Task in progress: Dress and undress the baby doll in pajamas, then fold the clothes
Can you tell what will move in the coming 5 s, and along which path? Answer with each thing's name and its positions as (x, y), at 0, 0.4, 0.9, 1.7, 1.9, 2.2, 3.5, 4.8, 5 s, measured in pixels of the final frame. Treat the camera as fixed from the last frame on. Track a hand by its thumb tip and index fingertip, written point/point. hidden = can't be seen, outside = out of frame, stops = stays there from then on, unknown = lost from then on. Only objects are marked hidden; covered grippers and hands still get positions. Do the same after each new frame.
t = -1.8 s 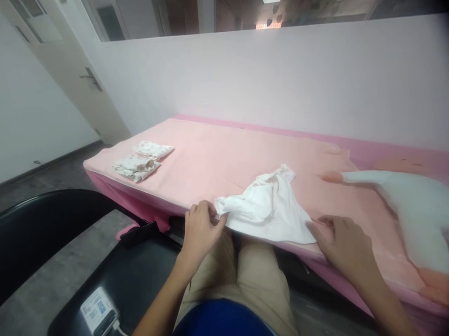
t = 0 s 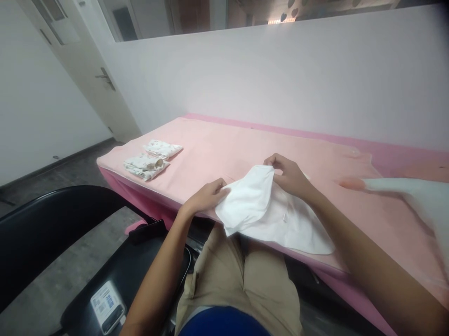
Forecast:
white baby pajama top with pink print: (270, 211) (256, 203) (258, 206) (259, 207) (257, 205) (262, 205) (256, 204) stops
left hand: (230, 189)/(225, 194) (194, 165)/(192, 167) (221, 206)/(214, 197) (213, 204)/(204, 206) (201, 197)/(192, 200) (228, 189)/(229, 188) (199, 167)/(192, 168) (244, 171)/(248, 166) (246, 166)/(246, 165)
right hand: (267, 173)/(270, 172) (247, 168)/(247, 164) (320, 219)/(329, 217) (320, 234)/(335, 244) (320, 233)/(335, 247) (308, 208)/(310, 214) (311, 175)/(325, 181) (268, 177)/(267, 180) (269, 171)/(271, 176)

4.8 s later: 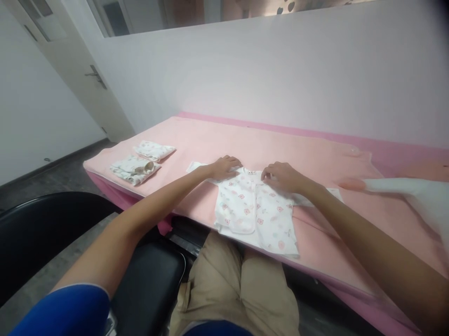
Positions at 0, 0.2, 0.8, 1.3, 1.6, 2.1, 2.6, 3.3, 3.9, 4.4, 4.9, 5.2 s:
left hand: (239, 174)/(243, 168) (241, 168)/(241, 167) (228, 236)/(241, 218) (209, 228)/(222, 221) (206, 228)/(219, 222) (233, 212)/(236, 205) unknown
right hand: (264, 179)/(264, 182) (265, 173)/(267, 179) (283, 262)/(275, 225) (286, 254)/(271, 229) (284, 248)/(265, 228) (277, 247)/(263, 229) (271, 244)/(255, 226) (265, 246)/(252, 227) (258, 253)/(249, 229) (259, 255)/(249, 230) (249, 252)/(242, 228) (240, 249)/(231, 226)

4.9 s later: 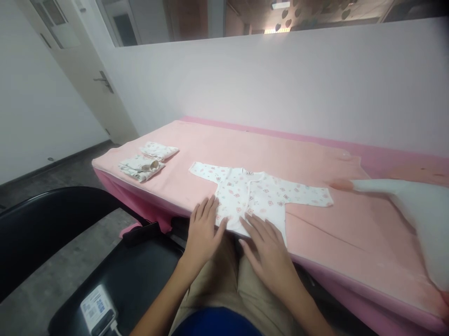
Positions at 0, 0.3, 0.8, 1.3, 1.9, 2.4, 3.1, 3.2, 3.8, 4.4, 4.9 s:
white baby pajama top with pink print: (250, 201) (250, 201) (249, 200) (249, 201) (249, 201) (251, 208) (252, 210) (252, 210) (252, 211) (251, 207) (250, 206)
left hand: (225, 220)/(221, 201) (220, 220)/(220, 203) (225, 198)/(216, 205) (217, 203)/(207, 207) (214, 211)/(213, 205) (283, 192)/(280, 187) (287, 194)/(281, 178) (287, 195)/(281, 178) (288, 196)/(281, 178) (290, 192)/(284, 175) (243, 174)/(243, 170)
right hand: (246, 241)/(239, 219) (237, 239)/(229, 218) (238, 239)/(229, 218) (237, 239)/(228, 218) (261, 268)/(253, 240) unknown

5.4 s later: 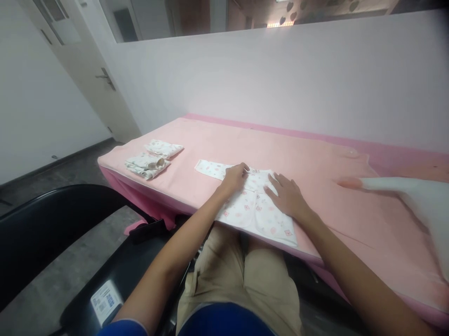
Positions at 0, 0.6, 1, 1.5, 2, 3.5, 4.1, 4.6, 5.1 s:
left hand: (246, 174)/(249, 172) (249, 181)/(248, 177) (246, 178)/(248, 176) (245, 179)/(245, 175) (245, 176)/(242, 171) (221, 163)/(217, 164) (273, 209)/(269, 205) (280, 194)/(274, 187) (272, 184)/(267, 183)
right hand: (266, 187)/(269, 175) (267, 188)/(266, 175) (267, 188)/(264, 176) (266, 188)/(264, 177) (267, 188)/(265, 176) (249, 187)/(242, 179) (263, 171)/(264, 172) (269, 169)/(271, 172) (270, 171)/(271, 173)

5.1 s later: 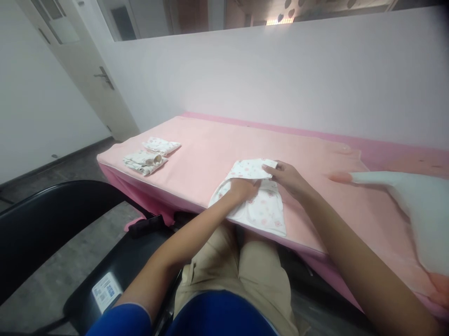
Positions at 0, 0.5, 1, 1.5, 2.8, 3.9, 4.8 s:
white baby pajama top with pink print: (251, 195) (251, 197) (251, 197) (252, 197) (252, 198) (250, 196) (235, 193)
left hand: (264, 179)/(261, 178) (261, 184)/(251, 198) (260, 198)/(253, 187) (261, 172)/(256, 168) (255, 177)/(254, 167) (256, 175)/(252, 164) (244, 168)/(238, 174)
right hand: (261, 166)/(263, 168) (268, 180)/(274, 181) (268, 183)/(275, 177) (269, 180)/(274, 172) (269, 182)/(278, 185) (257, 171)/(260, 176) (253, 173)/(248, 172)

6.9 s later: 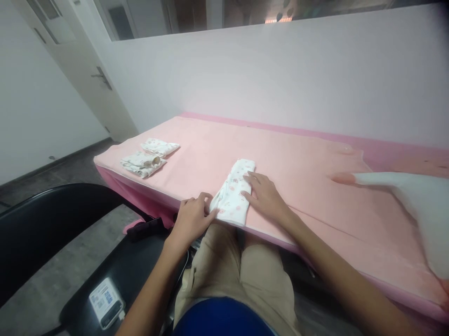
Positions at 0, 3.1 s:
white baby pajama top with pink print: (234, 193) (244, 171)
left hand: (216, 209)/(213, 201) (242, 168)/(237, 170)
right hand: (243, 191)/(242, 178) (244, 173)/(248, 168)

